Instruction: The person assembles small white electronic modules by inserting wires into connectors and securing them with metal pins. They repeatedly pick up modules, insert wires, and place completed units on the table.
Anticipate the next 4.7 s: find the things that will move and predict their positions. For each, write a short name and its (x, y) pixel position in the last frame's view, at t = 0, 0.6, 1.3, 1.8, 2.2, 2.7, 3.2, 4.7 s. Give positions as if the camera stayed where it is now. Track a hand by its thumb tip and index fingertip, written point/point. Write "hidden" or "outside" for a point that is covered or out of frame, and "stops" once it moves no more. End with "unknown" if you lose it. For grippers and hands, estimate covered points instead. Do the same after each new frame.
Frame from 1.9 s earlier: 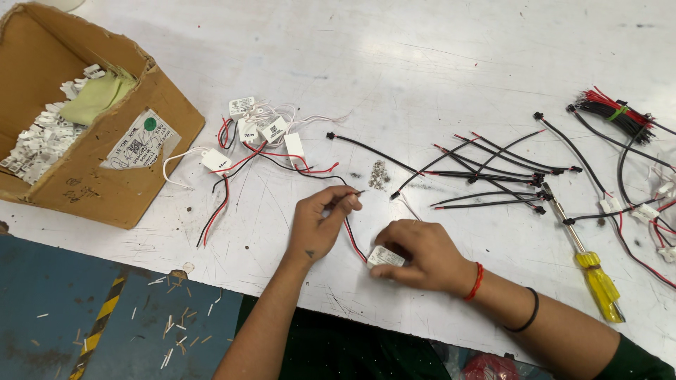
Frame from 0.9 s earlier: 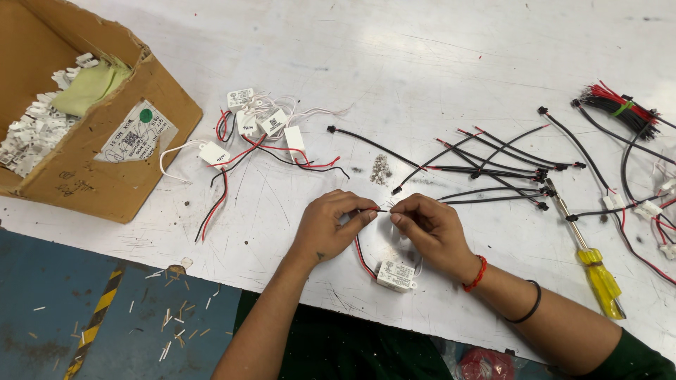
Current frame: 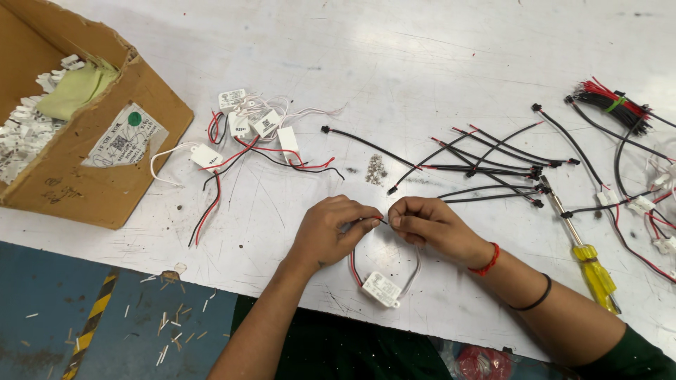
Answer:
left hand: (377, 224)/(376, 216) (376, 223)/(377, 217) (377, 224)/(376, 218) (379, 230)/(377, 224) (377, 235)/(381, 230) (378, 227)/(380, 222) (374, 220)/(375, 212) (369, 208)/(367, 203)
right hand: (397, 221)/(393, 228) (398, 217)/(392, 220) (394, 218)/(386, 220) (395, 221)/(394, 230) (393, 223)/(392, 230) (401, 209)/(396, 210) (398, 220)/(385, 210) (389, 226)/(381, 202)

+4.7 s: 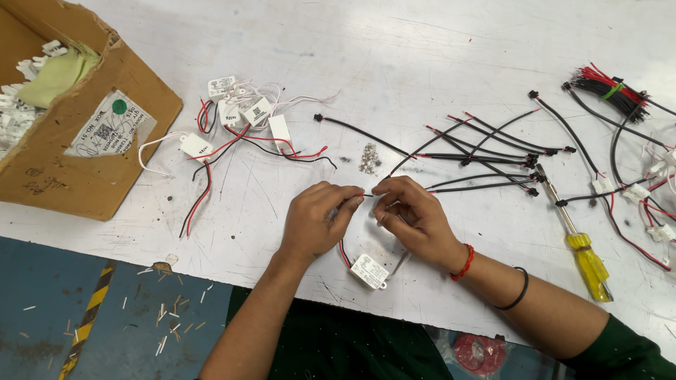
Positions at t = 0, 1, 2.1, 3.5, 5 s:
white electronic module with red, black and white wires: (370, 271) (368, 276) (372, 282) stops
left hand: (361, 198)/(359, 193) (363, 205)/(358, 198) (365, 213)/(362, 203) (369, 215)/(365, 208) (369, 221)/(366, 211)
right hand: (382, 216)/(374, 192) (377, 217)/(373, 205) stops

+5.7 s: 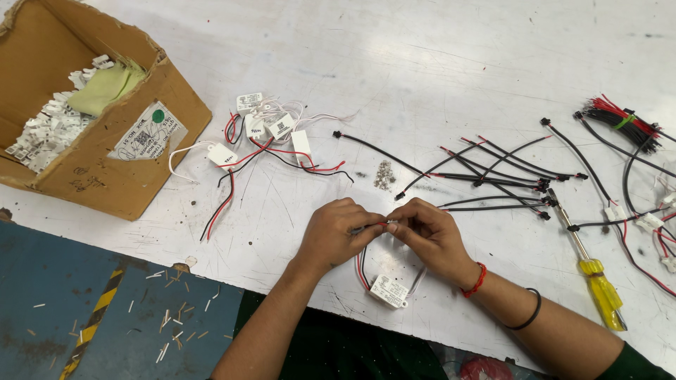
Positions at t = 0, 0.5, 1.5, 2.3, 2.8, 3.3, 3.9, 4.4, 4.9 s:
left hand: (385, 230)/(381, 222) (382, 224)/(379, 218) (381, 222)/(378, 216) (382, 228)/(378, 223) (380, 227)/(376, 224) (381, 227)/(376, 224) (382, 222)/(377, 219) (384, 224)/(380, 208) (386, 228)/(378, 214)

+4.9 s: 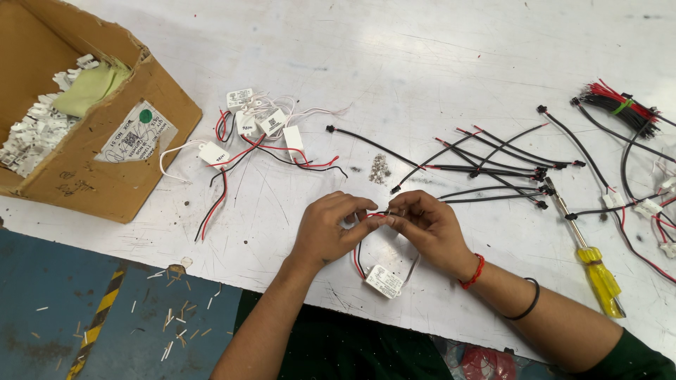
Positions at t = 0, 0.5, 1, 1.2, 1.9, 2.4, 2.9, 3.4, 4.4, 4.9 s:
white electronic module with red, black and white wires: (383, 281) (383, 276) (403, 277) (402, 276) (393, 274) (380, 262) (389, 263) (420, 220) (435, 204) (435, 204)
left hand: (382, 224)/(373, 209) (372, 210)/(371, 203) (377, 218)/(375, 209) (377, 217)/(378, 205) (374, 213)/(376, 203) (370, 203)/(370, 190) (369, 204)/(365, 196) (368, 204)/(362, 197) (376, 216)/(375, 196) (384, 220)/(375, 198)
right hand: (392, 221)/(390, 207) (393, 220)/(394, 210) (396, 220)/(396, 210) (392, 226)/(387, 216) (389, 228)/(386, 219) (380, 278)/(372, 257) (376, 279)/(375, 260) (389, 222)/(404, 224) (381, 238)/(387, 226) (383, 238)/(384, 227)

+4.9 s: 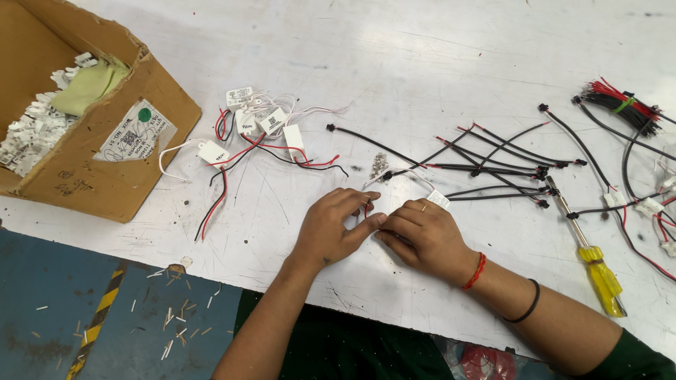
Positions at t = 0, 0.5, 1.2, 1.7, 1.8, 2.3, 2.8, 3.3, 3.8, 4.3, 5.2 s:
left hand: (384, 219)/(375, 196) (385, 218)/(374, 187) (382, 215)/(372, 204) (384, 216)/(376, 197) (386, 215)/(374, 191) (386, 213)/(367, 185) (387, 212)/(365, 176) (386, 213)/(362, 174) (387, 215)/(368, 186) (385, 211)/(364, 175) (306, 192)/(293, 191)

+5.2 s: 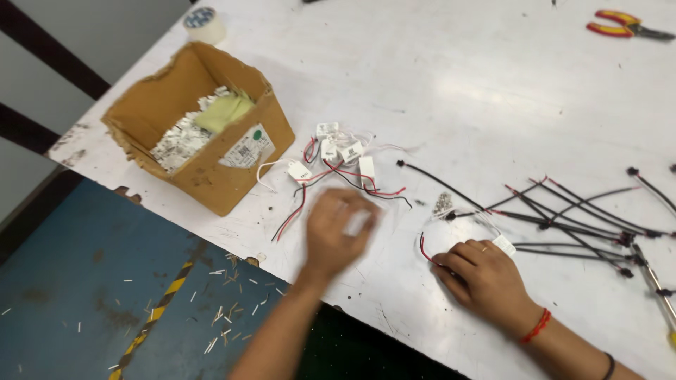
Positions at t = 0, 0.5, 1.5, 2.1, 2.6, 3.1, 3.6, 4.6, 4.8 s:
white electronic module with red, black and white wires: (502, 248) (499, 249) (494, 250) (493, 251) (493, 247) (498, 248) (483, 240) (496, 240) (494, 234)
small white terminal connector: hidden hidden hidden (179, 114) (272, 165) (375, 221) (378, 223) (389, 233) (393, 237)
left hand: (377, 209)/(367, 205) (188, 148)/(183, 122) (212, 134)/(208, 126) (194, 114)/(188, 112) (146, 80)/(148, 62) (386, 225)/(385, 210) (378, 226)/(376, 215) (392, 239)/(388, 224) (395, 245)/(392, 227)
right hand: (435, 270)/(439, 264) (433, 273)/(435, 265) (429, 273)/(430, 266) (426, 273)/(429, 266) (432, 268)/(436, 261) (428, 271)/(433, 258) (436, 243)/(438, 220) (432, 249)/(435, 242) (432, 252)/(433, 243)

